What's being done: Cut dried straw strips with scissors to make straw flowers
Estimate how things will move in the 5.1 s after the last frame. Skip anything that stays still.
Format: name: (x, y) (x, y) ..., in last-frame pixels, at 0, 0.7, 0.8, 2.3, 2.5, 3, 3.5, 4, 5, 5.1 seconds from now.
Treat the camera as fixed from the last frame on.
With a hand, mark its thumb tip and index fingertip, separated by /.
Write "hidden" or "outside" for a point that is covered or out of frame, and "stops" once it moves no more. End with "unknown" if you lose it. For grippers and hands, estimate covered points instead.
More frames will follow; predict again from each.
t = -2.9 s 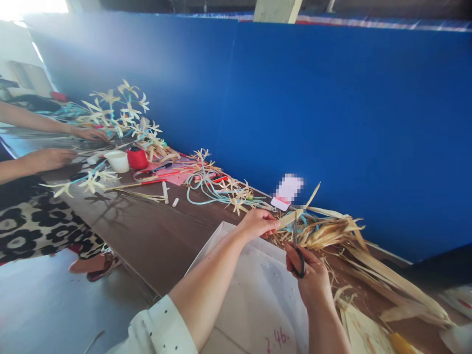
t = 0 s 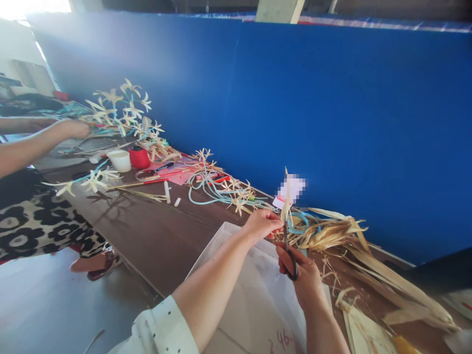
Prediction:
dried straw strip: (287, 200) (283, 202) (283, 202) (277, 198) (277, 198) (277, 200) stops
left hand: (285, 223)/(281, 224) (285, 223)/(281, 224) (285, 223)/(281, 225) (278, 212)/(277, 215) (279, 213)/(277, 217) (279, 215)/(277, 218) (281, 219)/(279, 222) (279, 215)/(278, 218) (281, 214)/(278, 217) (279, 212)/(277, 215)

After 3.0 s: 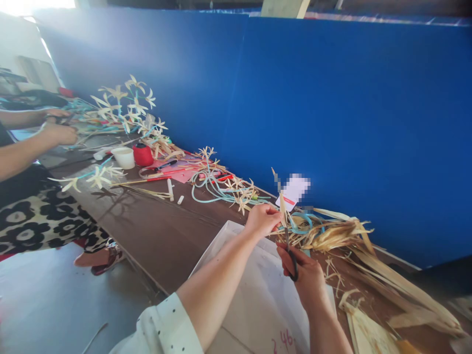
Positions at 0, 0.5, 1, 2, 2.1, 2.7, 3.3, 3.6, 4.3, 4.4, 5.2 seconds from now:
dried straw strip: (282, 200) (284, 201) (281, 204) (282, 203) (282, 203) (283, 206) (281, 207) (281, 208) (282, 210) (283, 210) (284, 213)

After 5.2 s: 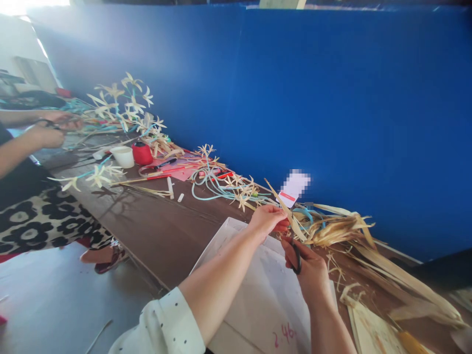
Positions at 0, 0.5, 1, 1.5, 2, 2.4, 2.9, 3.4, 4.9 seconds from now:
black-handled scissors: (294, 246) (293, 246) (294, 246) (294, 245) (293, 247) (293, 246) (306, 245) (324, 246) (314, 247)
dried straw strip: (285, 208) (285, 209) (285, 209) (285, 209) (285, 208) (286, 210) (278, 202) (294, 218) (282, 214)
left hand: (287, 213)/(286, 216) (288, 214)/(287, 216) (288, 215)/(287, 216) (288, 214)/(286, 216) (288, 214)/(287, 216) (290, 214)/(287, 216) (281, 206)/(278, 208) (296, 221)/(292, 223) (286, 212)/(282, 220)
right hand: (286, 242)/(283, 239) (284, 245)/(284, 238) (285, 243)/(284, 238) (285, 243)/(284, 239) (284, 242)/(283, 240) (284, 242)/(281, 240) (295, 242)/(294, 237) (310, 241)/(309, 233) (300, 241)/(305, 236)

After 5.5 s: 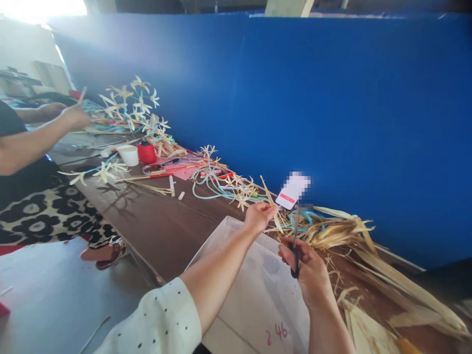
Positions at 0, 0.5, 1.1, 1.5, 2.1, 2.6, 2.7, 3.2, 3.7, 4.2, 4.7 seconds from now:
black-handled scissors: (295, 248) (317, 246) (315, 248) (322, 250) (323, 251) (322, 250) (323, 250) (326, 252) stops
dried straw strip: (271, 203) (294, 219) (306, 229) (320, 230) (314, 236) (316, 234) (318, 234) (315, 238) (313, 241) (311, 242) (309, 243)
left hand: (279, 207)/(275, 214) (301, 229)/(299, 230) (306, 239)/(300, 241) (305, 248)/(298, 245) (302, 245)/(298, 246) (308, 249)/(301, 247) (308, 247)/(300, 247) (307, 250)/(302, 249) (302, 261)/(302, 256) (306, 262)/(305, 257) (306, 260)/(304, 255)
right hand: (283, 249)/(286, 240) (303, 242)/(312, 233) (302, 244)/(312, 234) (309, 243)/(316, 236) (310, 243)/(315, 240) (309, 244)/(313, 242) (309, 244)/(312, 244) (310, 244)/(316, 244) stops

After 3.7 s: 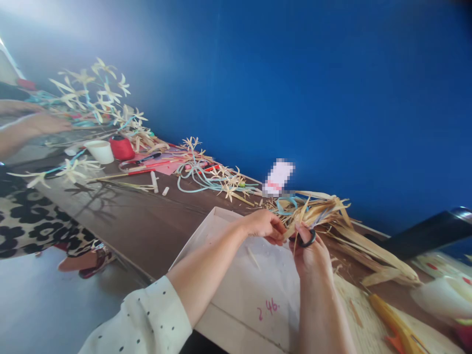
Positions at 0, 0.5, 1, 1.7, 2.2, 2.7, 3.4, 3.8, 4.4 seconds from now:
black-handled scissors: (310, 231) (311, 231) (310, 231) (286, 230) (273, 230) stops
dried straw strip: (296, 221) (295, 223) (293, 223) (260, 174) (261, 172) (262, 173) stops
left hand: (287, 241)/(287, 236) (291, 241)/(290, 237) (291, 239)/(289, 235) (265, 192)/(264, 193) (268, 189)/(267, 193) (270, 190)/(269, 193) stops
right hand: (296, 224)/(300, 222) (297, 222)/(301, 223) (297, 223)/(300, 223) (278, 225)/(274, 222) (265, 228)/(262, 222) stops

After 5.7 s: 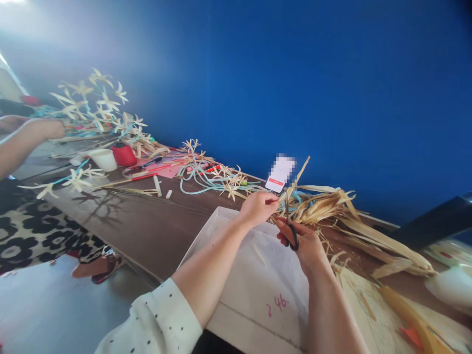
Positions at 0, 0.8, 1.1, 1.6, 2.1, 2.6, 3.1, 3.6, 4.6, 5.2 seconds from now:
dried straw strip: (294, 185) (298, 189) (299, 189) (299, 189) (300, 188) (303, 190) (303, 190) (293, 184) (284, 181) (284, 179)
right hand: (282, 224)/(277, 220) (284, 224)/(285, 224) (285, 225)/(283, 223) (286, 225)/(283, 224) (287, 225)/(289, 237) (287, 225)/(287, 234) (288, 221)/(288, 229) (284, 222)/(279, 223) (273, 226)/(272, 225) (275, 225)/(273, 225)

